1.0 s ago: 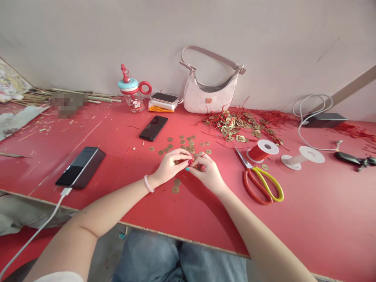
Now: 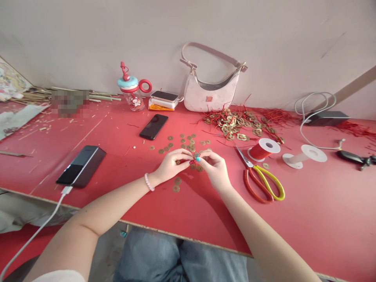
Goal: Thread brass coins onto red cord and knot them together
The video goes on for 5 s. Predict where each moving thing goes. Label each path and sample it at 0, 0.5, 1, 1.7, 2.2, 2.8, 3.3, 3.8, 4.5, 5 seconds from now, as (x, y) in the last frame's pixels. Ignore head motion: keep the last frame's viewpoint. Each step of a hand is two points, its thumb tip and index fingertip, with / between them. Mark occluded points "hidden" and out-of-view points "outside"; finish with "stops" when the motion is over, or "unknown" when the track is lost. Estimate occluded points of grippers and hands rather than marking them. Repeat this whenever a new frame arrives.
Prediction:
brass coins strung on red cord: (193, 160) (194, 161) (195, 163) (182, 161) (182, 160) (189, 160) (190, 159) (191, 161) (190, 160) (184, 158)
left hand: (191, 162)/(195, 161) (192, 165)/(196, 166) (193, 166)/(197, 167) (185, 155)/(189, 151) (184, 153)/(187, 150) (189, 161)/(194, 160) (190, 159)/(194, 159) (191, 163)/(195, 163) (191, 162)/(193, 163) (188, 160)/(190, 160)
right hand: (197, 158)/(198, 160) (198, 155)/(199, 158) (195, 157)/(195, 161) (197, 160)/(196, 154) (197, 162)/(194, 157) (195, 158)/(193, 159) (196, 158)/(196, 160) (198, 156)/(197, 158) (201, 154)/(201, 155) (194, 164)/(191, 165)

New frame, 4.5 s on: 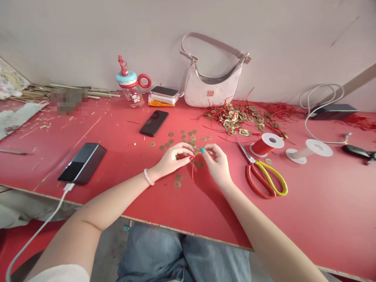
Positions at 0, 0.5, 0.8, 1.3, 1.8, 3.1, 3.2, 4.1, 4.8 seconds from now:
brass coins strung on red cord: (192, 156) (185, 154) (185, 154) (183, 151) (186, 157) (188, 158) (190, 158) (186, 155) (187, 154)
left hand: (192, 158)/(194, 159) (189, 156)/(191, 156) (189, 155)/(191, 154) (187, 151)/(189, 148) (190, 159)/(194, 159) (193, 163)/(196, 161) (193, 161)/(196, 161) (190, 151)/(190, 149) (189, 153)/(191, 152)
right hand: (202, 149)/(203, 151) (195, 160)/(192, 161) (196, 161)/(193, 160) (196, 160)/(189, 159) (201, 155)/(194, 154) (203, 154)/(202, 153) (204, 153)/(204, 151) (193, 161)/(190, 162) (192, 160)/(190, 160)

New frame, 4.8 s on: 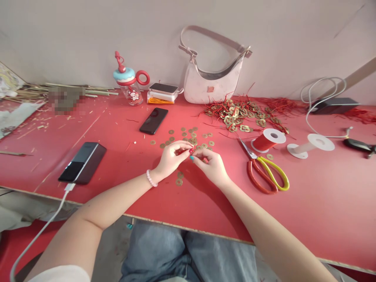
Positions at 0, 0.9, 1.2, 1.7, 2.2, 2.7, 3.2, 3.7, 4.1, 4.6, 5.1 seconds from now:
brass coins strung on red cord: (188, 152) (190, 154) (191, 154) (192, 154) (193, 158) (193, 158) (195, 158) (193, 153) (193, 153) (193, 157) (193, 159)
left hand: (190, 151)/(192, 150) (192, 154)/(194, 152) (194, 155)/(196, 154) (194, 155)/(195, 153) (195, 161)/(199, 159) (196, 159)/(199, 158) (195, 159)/(199, 159) (191, 153)/(194, 152) (191, 154)/(194, 151) (196, 159)/(198, 157) (195, 162)/(197, 159)
right hand: (193, 157)/(192, 157) (197, 155)/(196, 154) (198, 155)/(198, 154) (196, 154)/(200, 156) (202, 149)/(205, 150) (199, 148)/(203, 151) (198, 149)/(202, 152) (204, 147)/(206, 149) stops

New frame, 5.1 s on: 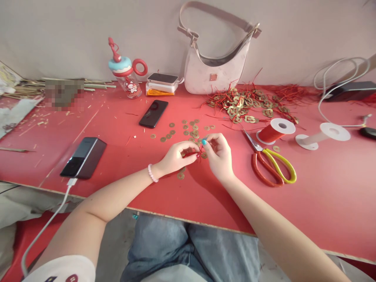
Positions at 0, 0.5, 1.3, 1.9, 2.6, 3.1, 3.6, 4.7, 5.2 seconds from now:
brass coins strung on red cord: (194, 152) (192, 152) (190, 149) (183, 151) (189, 148) (191, 148) (193, 150) (194, 144) (192, 143)
left hand: (197, 156)/(199, 152) (195, 154)/(198, 153) (192, 145)/(194, 144) (188, 139)/(188, 136) (194, 147)/(196, 146) (195, 150)/(197, 150) (197, 154)/(199, 153) (193, 147)/(195, 146) (191, 142)/(192, 142)
right hand: (203, 142)/(206, 143) (201, 142)/(204, 144) (195, 146)/(198, 144) (199, 151)/(196, 147) (197, 145)/(195, 147) (201, 141)/(201, 143) (203, 141)/(204, 142) (200, 140)/(200, 136) (198, 146)/(196, 140)

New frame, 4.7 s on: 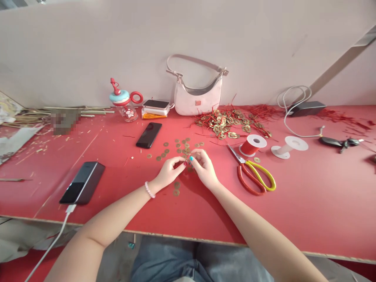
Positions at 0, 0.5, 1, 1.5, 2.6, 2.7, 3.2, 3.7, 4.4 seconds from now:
left hand: (186, 164)/(188, 163) (184, 160)/(185, 159) (183, 158)/(185, 157) (181, 156)/(182, 154) (187, 164)/(189, 160) (187, 164)/(189, 160) (187, 163)/(189, 161) stops
right hand: (191, 158)/(191, 154) (190, 163)/(188, 158) (192, 165)/(187, 161) (193, 167)/(186, 165) (194, 162)/(190, 162) (193, 162)/(190, 163) (192, 163)/(190, 164) (195, 160)/(191, 159) (195, 159)/(191, 159)

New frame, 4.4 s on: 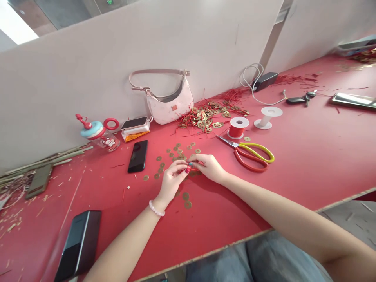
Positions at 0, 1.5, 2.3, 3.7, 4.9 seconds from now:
left hand: (188, 170)/(189, 169) (184, 165)/(184, 162) (186, 166)/(186, 164) (186, 168)/(187, 166) (188, 169)/(189, 167)
right hand: (192, 163)/(188, 164) (190, 169)/(188, 169) (190, 169)/(188, 171) (188, 170)/(190, 164) (190, 166)/(193, 166)

